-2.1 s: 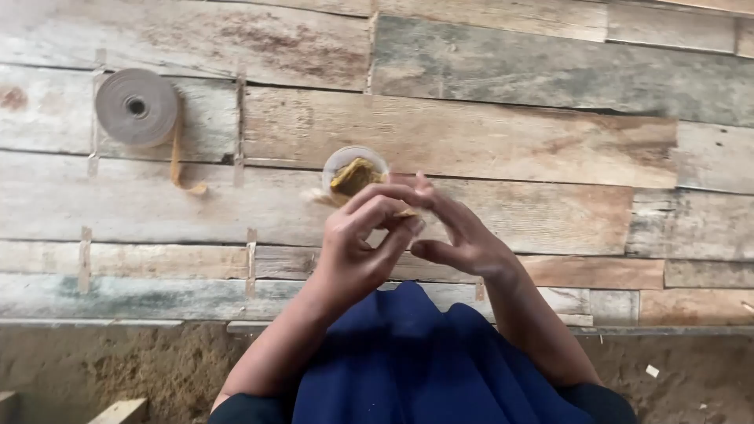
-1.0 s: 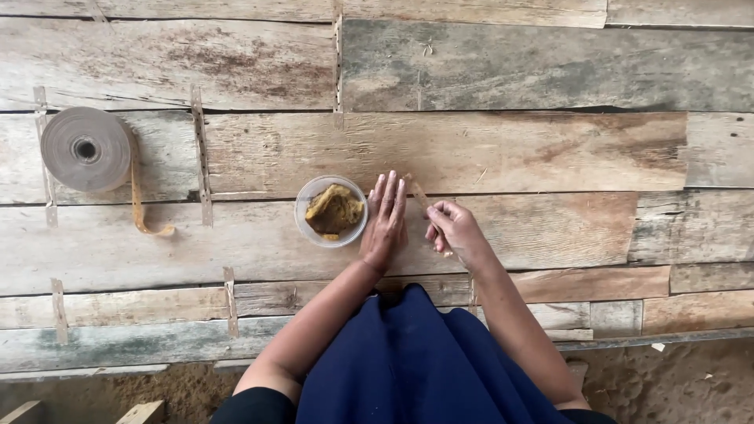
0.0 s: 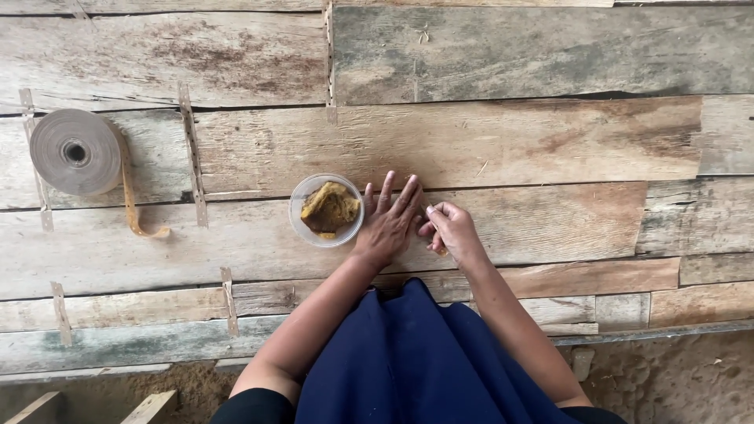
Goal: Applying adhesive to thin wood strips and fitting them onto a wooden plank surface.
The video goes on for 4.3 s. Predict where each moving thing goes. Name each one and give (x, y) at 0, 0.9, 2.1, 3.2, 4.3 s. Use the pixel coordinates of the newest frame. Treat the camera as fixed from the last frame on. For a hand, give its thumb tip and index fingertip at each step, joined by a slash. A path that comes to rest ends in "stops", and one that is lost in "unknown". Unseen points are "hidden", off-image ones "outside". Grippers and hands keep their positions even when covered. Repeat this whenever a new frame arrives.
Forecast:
strip of brown paper tape: (426, 217) (422, 214) (506, 233) (540, 241) (518, 156)
left hand: (419, 218)/(423, 187) (417, 219)/(422, 196) (418, 236)/(426, 203) (488, 204)/(491, 154) (450, 152)/(459, 126)
right hand: (431, 209)/(429, 217) (428, 210)/(423, 218) (501, 187)/(498, 196) (563, 256)/(558, 254) (515, 163)/(511, 170)

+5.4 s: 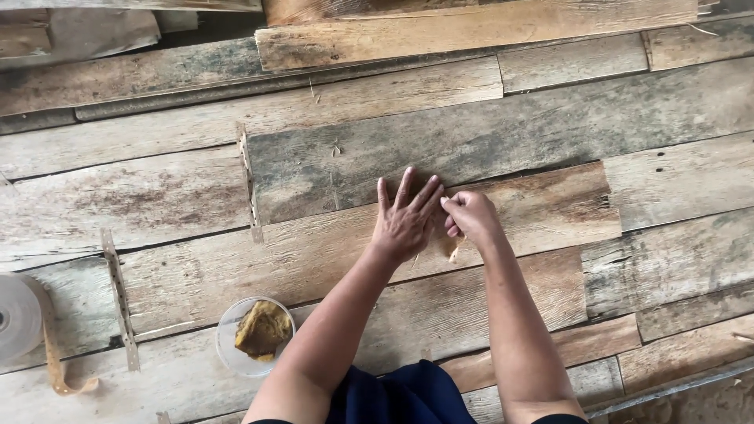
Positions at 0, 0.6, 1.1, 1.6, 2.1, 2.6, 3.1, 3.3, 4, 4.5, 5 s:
clear plastic tub with yellow sponge: (256, 336) (256, 336) (256, 336) (256, 336) (256, 336) (256, 336) (256, 336) (256, 336) (256, 336) (262, 295) (374, 337)
strip of brown paper tape: (451, 230) (446, 211) (463, 201) (468, 191) (487, 241) (439, 325) (418, 319) (410, 316) (317, 352) (295, 369) (383, 362)
left hand: (428, 221)/(441, 188) (433, 216)/(446, 192) (433, 225)/(447, 204) (425, 196)/(429, 169) (441, 237)/(445, 202) (441, 325)/(438, 325) (406, 310)/(407, 308) (390, 308)/(395, 308) (278, 347)/(282, 341) (262, 353)/(268, 345) (369, 360)/(371, 354)
right hand: (447, 206)/(445, 214) (453, 207)/(452, 213) (458, 202)/(464, 202) (449, 198)/(466, 192) (487, 241)/(482, 213) (439, 323)/(436, 302) (425, 328)/(425, 329) (419, 323)/(431, 334) (401, 306)/(400, 300) (302, 302)/(301, 293) (390, 361)/(382, 344)

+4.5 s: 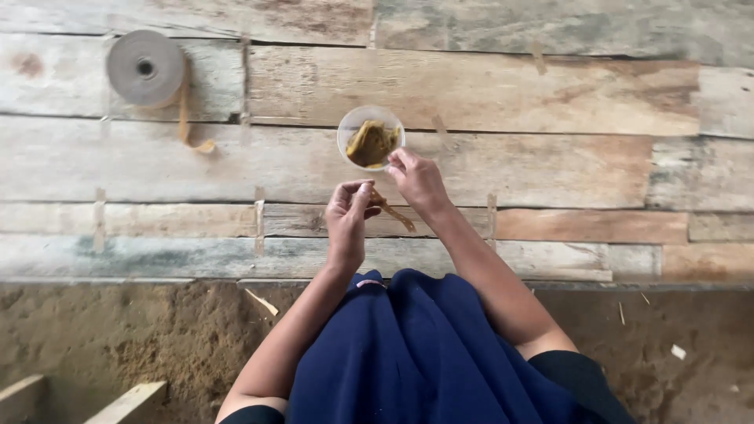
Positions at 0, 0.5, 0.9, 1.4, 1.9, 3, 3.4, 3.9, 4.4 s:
roll of brown paper tape: (146, 68) (146, 68) (146, 68) (93, 64) (158, 92) (528, 160) (532, 159) (524, 142) (524, 142)
clear plastic tub with yellow sponge: (371, 138) (481, 187) (481, 187) (481, 187) (481, 187) (621, 156) (680, 154) stops
strip of brown paper tape: (391, 210) (480, 215) (411, 204) (224, 133) (231, 118) (659, 155) (709, 196) (620, 170) (604, 167)
left hand: (366, 186)/(369, 184) (472, 207)/(472, 205) (407, 196)/(404, 194) (192, 105)/(136, 62) (224, 134)/(184, 79) (513, 208)/(547, 168) (520, 218)/(540, 172) (639, 180)/(630, 178) (592, 146)/(583, 144)
right hand: (388, 171)/(390, 162) (487, 216)/(478, 204) (411, 204)/(407, 200) (223, 147)/(231, 136) (238, 124)/(237, 117) (632, 169)/(653, 170) (699, 204)/(710, 191) (634, 203)/(624, 189) (615, 167)/(652, 119)

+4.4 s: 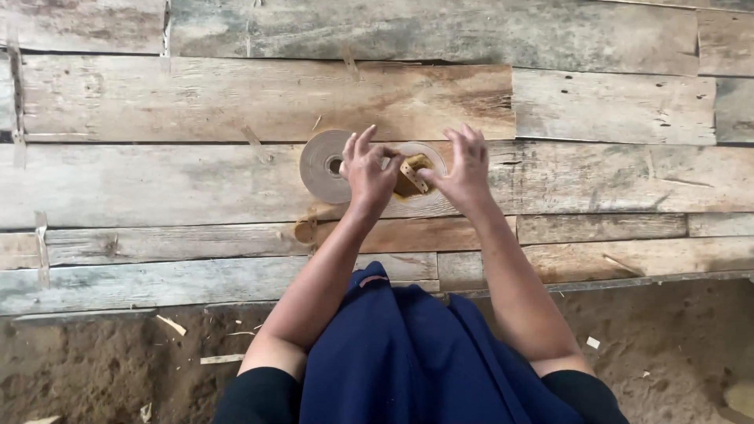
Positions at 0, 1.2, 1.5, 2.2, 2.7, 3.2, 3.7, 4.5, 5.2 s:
strip of brown paper tape: (413, 177) (472, 194) (474, 216) (465, 225) (461, 229) (440, 259) (434, 265) stops
left hand: (403, 158)/(396, 157) (433, 214)/(417, 171) (422, 243)/(420, 242) (405, 218)/(411, 198) (422, 262)/(422, 228) (438, 266)/(429, 258) (427, 261)/(426, 258) (427, 269)/(422, 253) (431, 269)/(421, 262)
right hand: (421, 176)/(445, 135) (480, 202)/(475, 191) (477, 221)/(474, 216) (469, 228)/(465, 223) (468, 231)/(466, 229) (447, 260)/(445, 259) (444, 268)/(444, 268) (445, 267)/(444, 269) (453, 270)/(460, 279)

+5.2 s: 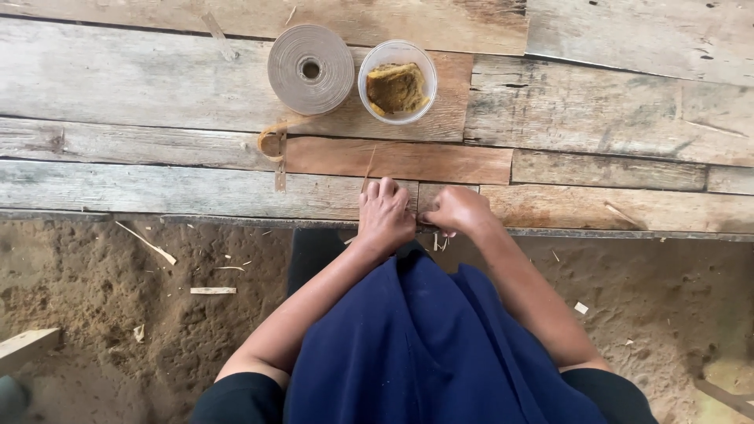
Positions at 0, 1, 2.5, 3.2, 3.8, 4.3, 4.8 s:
strip of brown paper tape: (419, 218) (426, 215) (448, 179) (424, 196) (418, 189) stops
left hand: (413, 217)/(402, 209) (425, 215)/(402, 200) (413, 207)/(410, 185) (432, 204)/(418, 168) (387, 200)/(390, 176) (400, 223)/(418, 201) (407, 214)/(414, 189)
right hand: (435, 221)/(442, 231) (438, 207)/(440, 213) (453, 192)/(447, 178) (434, 211)/(419, 165) (434, 192)/(435, 195) stops

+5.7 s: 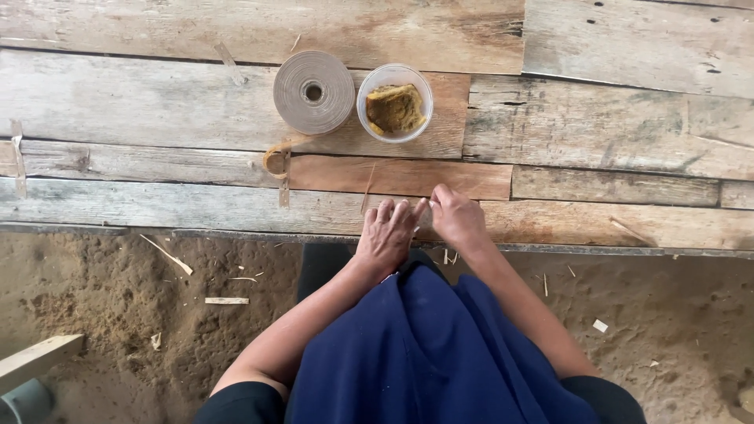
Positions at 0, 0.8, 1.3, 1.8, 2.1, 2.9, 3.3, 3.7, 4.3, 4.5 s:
strip of brown paper tape: (429, 203) (425, 200) (445, 181) (447, 185) (451, 204) (472, 210) (467, 202) (466, 199) hidden hidden
left hand: (413, 229)/(423, 202) (413, 226)/(422, 200) (413, 224)/(418, 196) (406, 227)/(408, 200) (411, 229)/(416, 210) (440, 245)/(452, 234) (448, 237)/(457, 228) (445, 235)/(452, 228) (445, 237)/(451, 221) (444, 243)/(449, 232)
right hand: (435, 207)/(438, 206) (425, 201)/(429, 206) (424, 197)/(446, 184) (426, 202)/(447, 184) (447, 211)/(451, 205) (471, 220)/(474, 203) (470, 206)/(472, 188) (470, 201)/(474, 186) (473, 131)/(484, 103) (460, 147)/(472, 120)

